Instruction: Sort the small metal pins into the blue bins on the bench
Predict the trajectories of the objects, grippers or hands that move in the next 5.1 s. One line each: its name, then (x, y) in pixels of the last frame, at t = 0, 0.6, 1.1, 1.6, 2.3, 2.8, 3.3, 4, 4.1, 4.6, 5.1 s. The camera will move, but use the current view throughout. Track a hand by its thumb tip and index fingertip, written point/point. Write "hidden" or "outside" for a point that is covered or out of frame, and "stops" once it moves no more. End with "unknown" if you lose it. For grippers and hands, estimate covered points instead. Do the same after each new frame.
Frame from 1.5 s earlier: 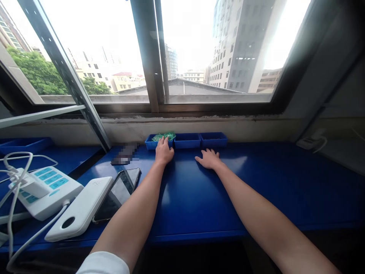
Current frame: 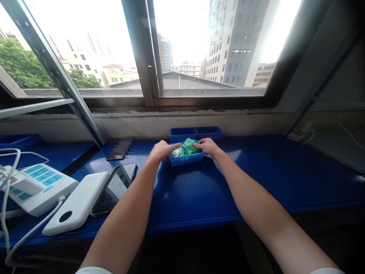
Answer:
blue plastic bin: (186, 156) (186, 142) (188, 140) (186, 140) (185, 137) (190, 139) (189, 129) (177, 129) (173, 129) (148, 133) (153, 140)
left hand: (181, 144)/(170, 149) (182, 146)/(171, 134) (184, 153)/(174, 136) (187, 155)/(173, 135) unknown
right hand: (191, 146)/(197, 147) (194, 146)/(200, 142) (199, 151)/(199, 140) (192, 159)/(201, 134) (192, 146)/(197, 134) (198, 136)/(203, 134) (198, 131)/(206, 125) (200, 130)/(192, 129) (197, 132)/(190, 129) (190, 142)/(194, 139) (187, 148)/(192, 142)

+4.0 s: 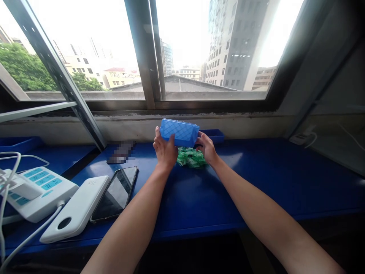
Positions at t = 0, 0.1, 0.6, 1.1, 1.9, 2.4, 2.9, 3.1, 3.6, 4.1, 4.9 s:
blue plastic bin: (179, 132) (175, 133) (150, 137) (155, 144) (156, 139) stops
heap of green packets: (190, 158) (190, 158) (190, 158) (188, 156) (186, 157) (190, 160) (190, 165) stops
left hand: (176, 147)/(174, 135) (170, 145)/(169, 138) (151, 148)/(148, 146) (154, 148)/(143, 140) (169, 146)/(162, 138) (189, 155)/(186, 150) (192, 152)/(191, 154) (193, 154)/(191, 155) (184, 140)/(184, 133) (185, 140)/(187, 138) (188, 151)/(171, 132)
right hand: (203, 134)/(195, 132) (200, 135)/(192, 132) (192, 145)/(196, 142) (190, 151)/(194, 145) (185, 160)/(186, 150) (186, 161)/(185, 151) (189, 161)/(192, 155) (191, 162)/(190, 151) (193, 163)/(191, 152) (199, 143)/(201, 146) (199, 142)/(200, 139)

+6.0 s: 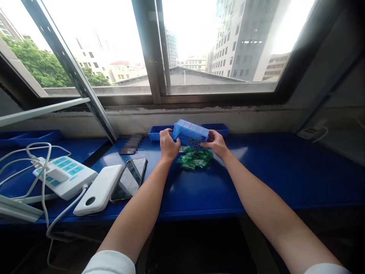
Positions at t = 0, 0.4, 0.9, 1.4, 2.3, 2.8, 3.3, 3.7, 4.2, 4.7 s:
blue plastic bin: (191, 132) (192, 133) (188, 135) (191, 128) (197, 124) (193, 129) (189, 130) stops
small batch of metal pins: (193, 143) (196, 152) (195, 155) (195, 155) (195, 155) (195, 155) (195, 155) (197, 154) stops
left hand: (179, 140)/(172, 130) (182, 146)/(186, 142) (181, 144)/(185, 140) (177, 139)/(174, 130) (181, 134)/(181, 133) (169, 149)/(167, 148) (185, 144)/(187, 146) (195, 145)/(195, 145) (196, 156)/(192, 145) (193, 153)/(191, 144)
right hand: (201, 145)/(204, 132) (200, 145)/(206, 132) (198, 147)/(204, 132) (199, 141)/(206, 128) (204, 135)/(204, 133) (196, 132)/(199, 130) (190, 133)/(197, 130) (195, 134)/(196, 131) (192, 150)/(191, 145) (197, 149)/(199, 142)

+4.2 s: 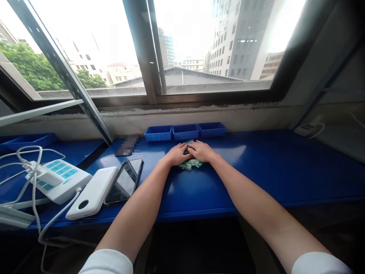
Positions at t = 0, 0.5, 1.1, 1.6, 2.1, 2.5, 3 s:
blue plastic bin: (212, 129) (212, 129) (212, 129) (210, 130) (218, 132) (220, 133) (221, 133)
left hand: (193, 155)/(188, 145) (189, 152)/(188, 143) (187, 151)/(192, 148) (181, 142)/(182, 136) (176, 143)/(178, 138) (176, 144)/(179, 140) (170, 139)/(167, 131)
right hand: (189, 149)/(187, 145) (194, 148)/(196, 142) (193, 148)/(193, 146) (212, 134)/(212, 126) (217, 136)/(223, 135) (220, 135)/(222, 136) (221, 137)/(227, 134)

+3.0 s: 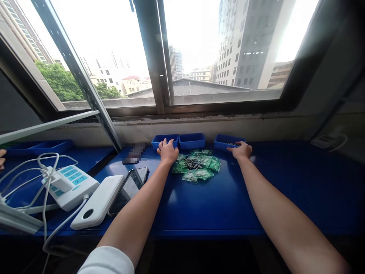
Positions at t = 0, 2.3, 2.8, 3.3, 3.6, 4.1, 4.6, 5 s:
blue plastic bin: (229, 143) (202, 147) (203, 149) (203, 148) (203, 147) (201, 146) stops
large batch of metal pins: (229, 145) (202, 150) (203, 151) (203, 150) (202, 150) (201, 156) stops
right hand: (229, 147)/(235, 144) (208, 140)/(208, 142) (212, 139)/(211, 142) unknown

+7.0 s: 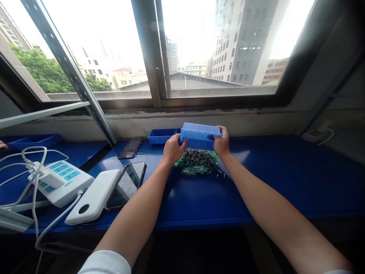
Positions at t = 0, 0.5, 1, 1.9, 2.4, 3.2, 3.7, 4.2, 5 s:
blue plastic bin: (201, 135) (187, 128) (230, 127) (219, 135) (217, 134) stops
left hand: (186, 139)/(183, 140) (174, 136)/(176, 144) (178, 137)/(178, 139) (176, 142)/(170, 139) (177, 144)/(167, 135) (187, 147)/(185, 140) (198, 155)/(194, 146) (196, 151)/(191, 142) (194, 149)/(189, 143)
right hand: (213, 131)/(215, 129) (195, 145)/(199, 134) (229, 131)/(236, 133) (227, 137)/(233, 134) (221, 140)/(230, 133) (206, 140)/(207, 138) (201, 140)/(198, 146) (231, 170)/(220, 164) (213, 174)/(216, 175)

